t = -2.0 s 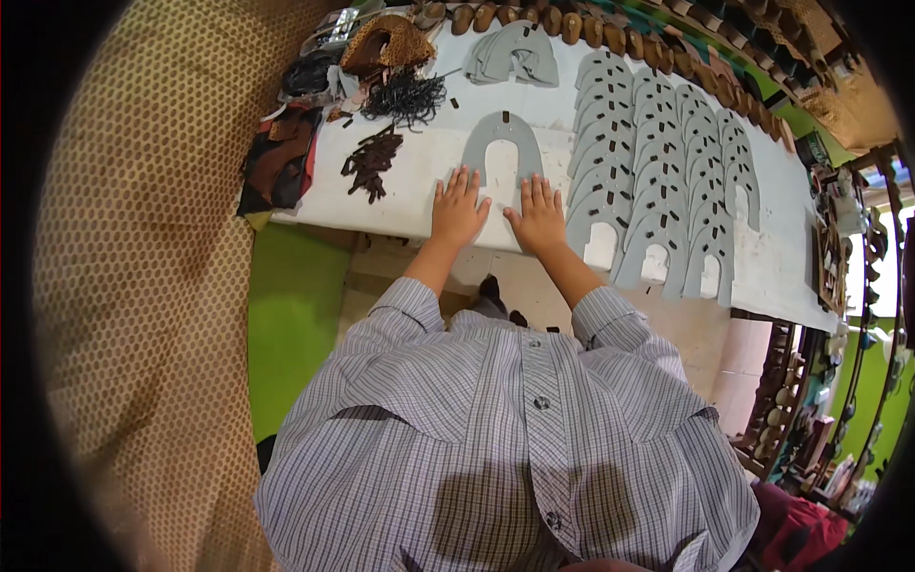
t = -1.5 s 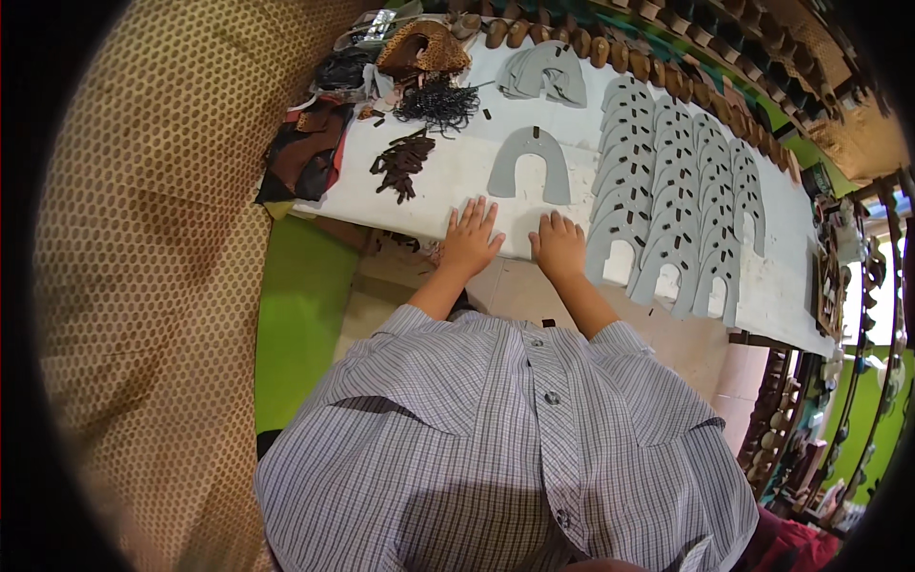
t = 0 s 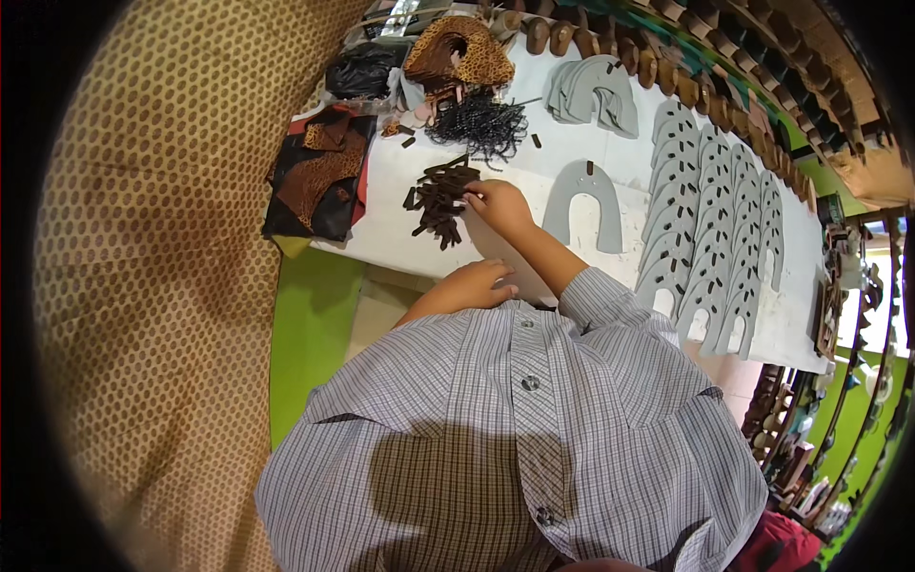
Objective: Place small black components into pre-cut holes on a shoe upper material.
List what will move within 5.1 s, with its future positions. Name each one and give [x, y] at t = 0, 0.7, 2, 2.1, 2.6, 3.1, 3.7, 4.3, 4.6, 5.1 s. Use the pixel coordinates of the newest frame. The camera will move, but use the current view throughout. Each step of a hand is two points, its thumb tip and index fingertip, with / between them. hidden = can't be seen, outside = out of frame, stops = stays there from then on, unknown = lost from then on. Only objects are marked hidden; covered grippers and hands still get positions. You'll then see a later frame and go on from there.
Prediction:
small black strip: [466, 192] [590, 198] [588, 190] [589, 189] [597, 194] [594, 194] hidden hidden hidden [593, 194]
left hand: [513, 292]/[511, 273] [553, 213]/[548, 205] [578, 189]/[569, 171] [578, 188]/[568, 170] [593, 175]/[577, 155] [581, 188]/[577, 184] [576, 186]/[573, 183] [575, 187]/[573, 187] [573, 182]/[571, 181] [595, 180]/[575, 174]
right hand: [468, 197]/[469, 190] [600, 202]/[599, 198] [592, 202]/[592, 193] [592, 203]/[592, 194] [591, 210]/[591, 199] [592, 209]/[595, 197] [591, 208]/[595, 200] [592, 211]/[594, 202] [592, 209]/[594, 196] [593, 208]/[593, 194]

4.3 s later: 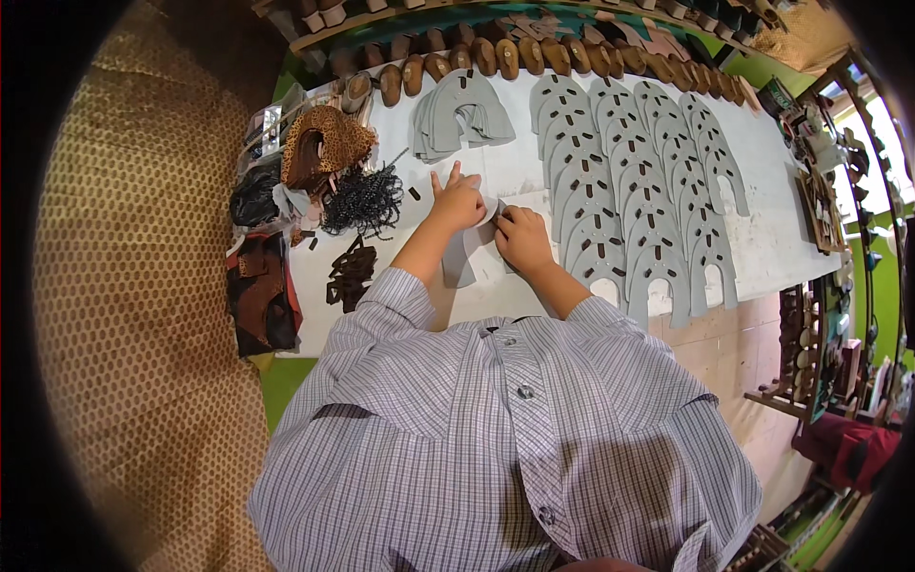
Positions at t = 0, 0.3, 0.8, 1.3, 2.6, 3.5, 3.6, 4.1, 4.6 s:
gray U-shaped shoe upper: [492, 212] [488, 211] [487, 211] [485, 205] [475, 208] stops
small black strip: hidden hidden hidden hidden hidden hidden [373, 244] [402, 242] [432, 247]
left hand: [479, 214]/[478, 215] [475, 210]/[474, 210] [493, 200]/[476, 201] [483, 211]/[472, 196] [463, 272]/[448, 241] [450, 315]/[437, 308] [448, 313]/[436, 304] [403, 265]/[399, 258] [412, 256]/[417, 257]
right hand: [500, 232]/[498, 223] [498, 230]/[495, 217] [498, 229]/[494, 216] [498, 230]/[495, 216] [502, 222]/[502, 200] [380, 259]/[375, 257] [383, 256]/[378, 253] [411, 246]/[410, 241] [437, 250]/[436, 244]

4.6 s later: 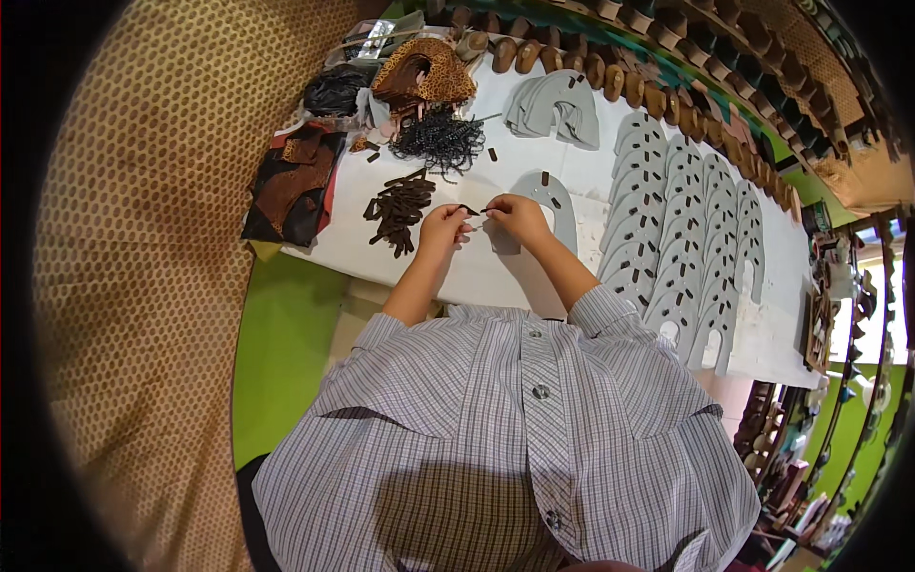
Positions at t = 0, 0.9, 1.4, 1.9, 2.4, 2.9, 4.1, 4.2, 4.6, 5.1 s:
gray U-shaped shoe upper: [542, 192] [542, 192] [542, 192] [542, 192] [541, 193] [534, 189] [532, 193] [527, 194] [524, 200] [529, 193]
small black strip: [485, 210] [464, 212] [483, 210] [518, 203] [524, 199] [529, 195] [524, 194] [520, 195] [517, 196] hidden
left hand: [464, 210]/[467, 214] [463, 217]/[460, 211] [481, 218]/[480, 213] [512, 210]/[510, 204] [518, 202]/[520, 203] [519, 205]/[521, 203] [518, 207]/[525, 201] [516, 209]/[522, 203] [514, 211]/[515, 211] [513, 210]/[520, 197]
right hand: [489, 215]/[489, 209] [471, 211]/[469, 205] [488, 216]/[485, 208] [539, 205]/[539, 195] [554, 199]/[560, 182] [534, 203]/[542, 195] [535, 190]/[539, 196] [529, 196]/[532, 197] [531, 197]/[533, 196] [536, 189]/[541, 190]

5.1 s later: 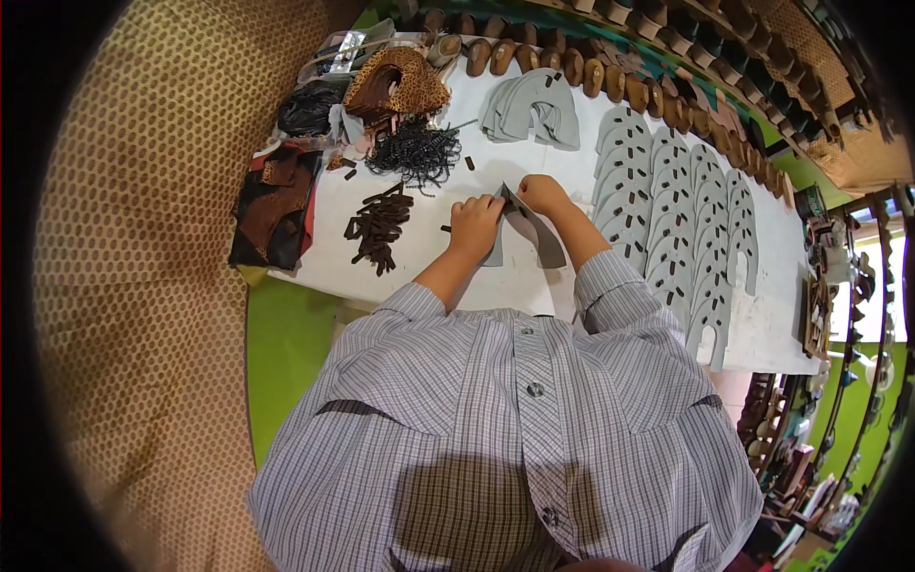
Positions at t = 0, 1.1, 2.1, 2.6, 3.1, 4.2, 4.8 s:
gray U-shaped shoe upper: [510, 199] [518, 196] [522, 197] [522, 197] [524, 197] [735, 286] [745, 263]
left hand: [495, 217]/[501, 203] [496, 219]/[503, 209] [493, 231]/[500, 207] [488, 269]/[484, 247] [485, 259]/[488, 256] [734, 277]/[731, 271] [727, 282]/[727, 278]
right hand: [518, 194]/[523, 194] [528, 194]/[538, 175] [542, 237]/[547, 216] [545, 271]/[550, 247] [551, 265]/[551, 257] [764, 310]/[766, 304] [748, 299]/[747, 295]

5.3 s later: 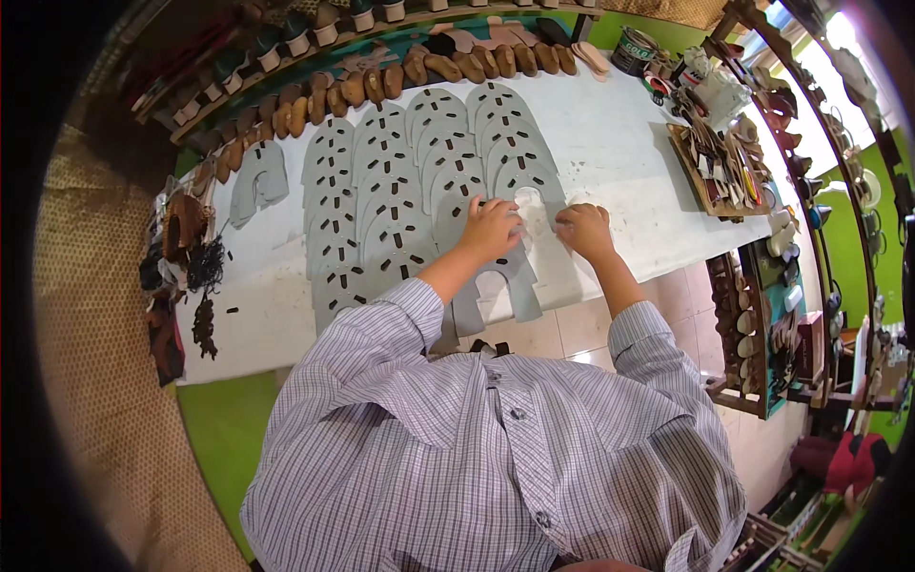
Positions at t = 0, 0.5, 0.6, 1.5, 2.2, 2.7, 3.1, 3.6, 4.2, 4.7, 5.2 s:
gray U-shaped shoe upper: [260, 162] [260, 162] [260, 162] [260, 162] [260, 162] [258, 163] [258, 163] [261, 164] [242, 204] [250, 265] [266, 261]
left hand: [517, 236]/[516, 226] [473, 259]/[468, 230] [446, 260]/[438, 233] [259, 244]/[257, 237] [260, 221]/[260, 214] [255, 210]/[254, 210] [256, 210]/[252, 209] [258, 216]/[256, 214] [237, 229]/[235, 227] [260, 321]/[256, 310] [288, 296]/[273, 271]
right hand: [560, 227]/[562, 222] [510, 238]/[509, 223] [488, 240]/[487, 226] [298, 253]/[301, 250] [306, 192]/[308, 191] [299, 186]/[302, 186] [297, 188]/[300, 188] [294, 189]/[301, 186] [275, 212]/[278, 209] [293, 311]/[295, 300] [291, 295]/[293, 262]

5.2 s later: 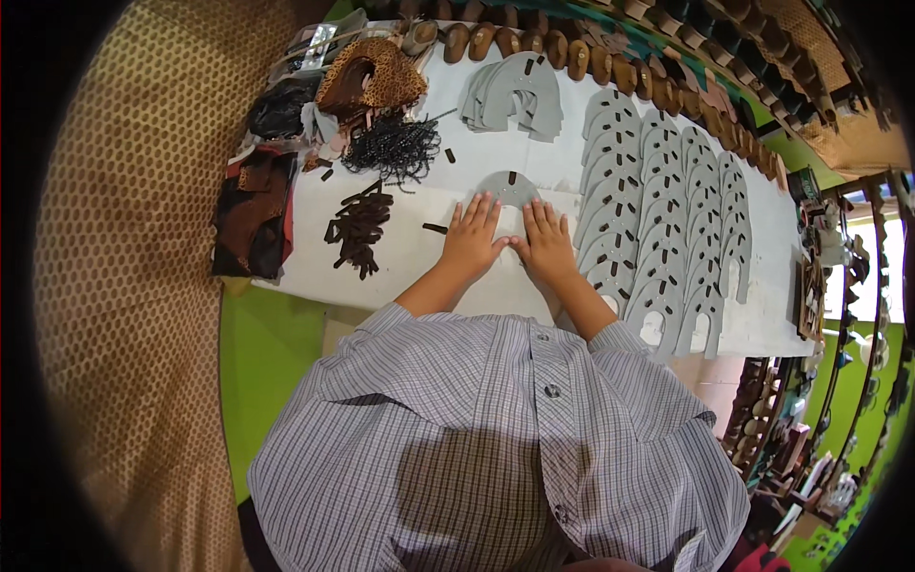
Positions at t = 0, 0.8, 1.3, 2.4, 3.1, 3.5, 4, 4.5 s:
small black strip: [435, 227] [446, 234] [431, 231] [522, 205] [523, 199] [524, 199] stops
left hand: [505, 240]/[496, 202] [452, 239]/[447, 214] [421, 232]/[423, 216] [501, 204]/[499, 189] [508, 198]/[500, 185] [509, 194]/[500, 178] [520, 189]/[510, 170] [512, 197]/[515, 193]
right hand: [512, 241]/[528, 207] [552, 326]/[539, 291] [545, 315]/[538, 289] [526, 210]/[527, 206] [527, 204]/[526, 198] [527, 208]/[524, 201] [532, 215]/[526, 203] [532, 209]/[531, 204]

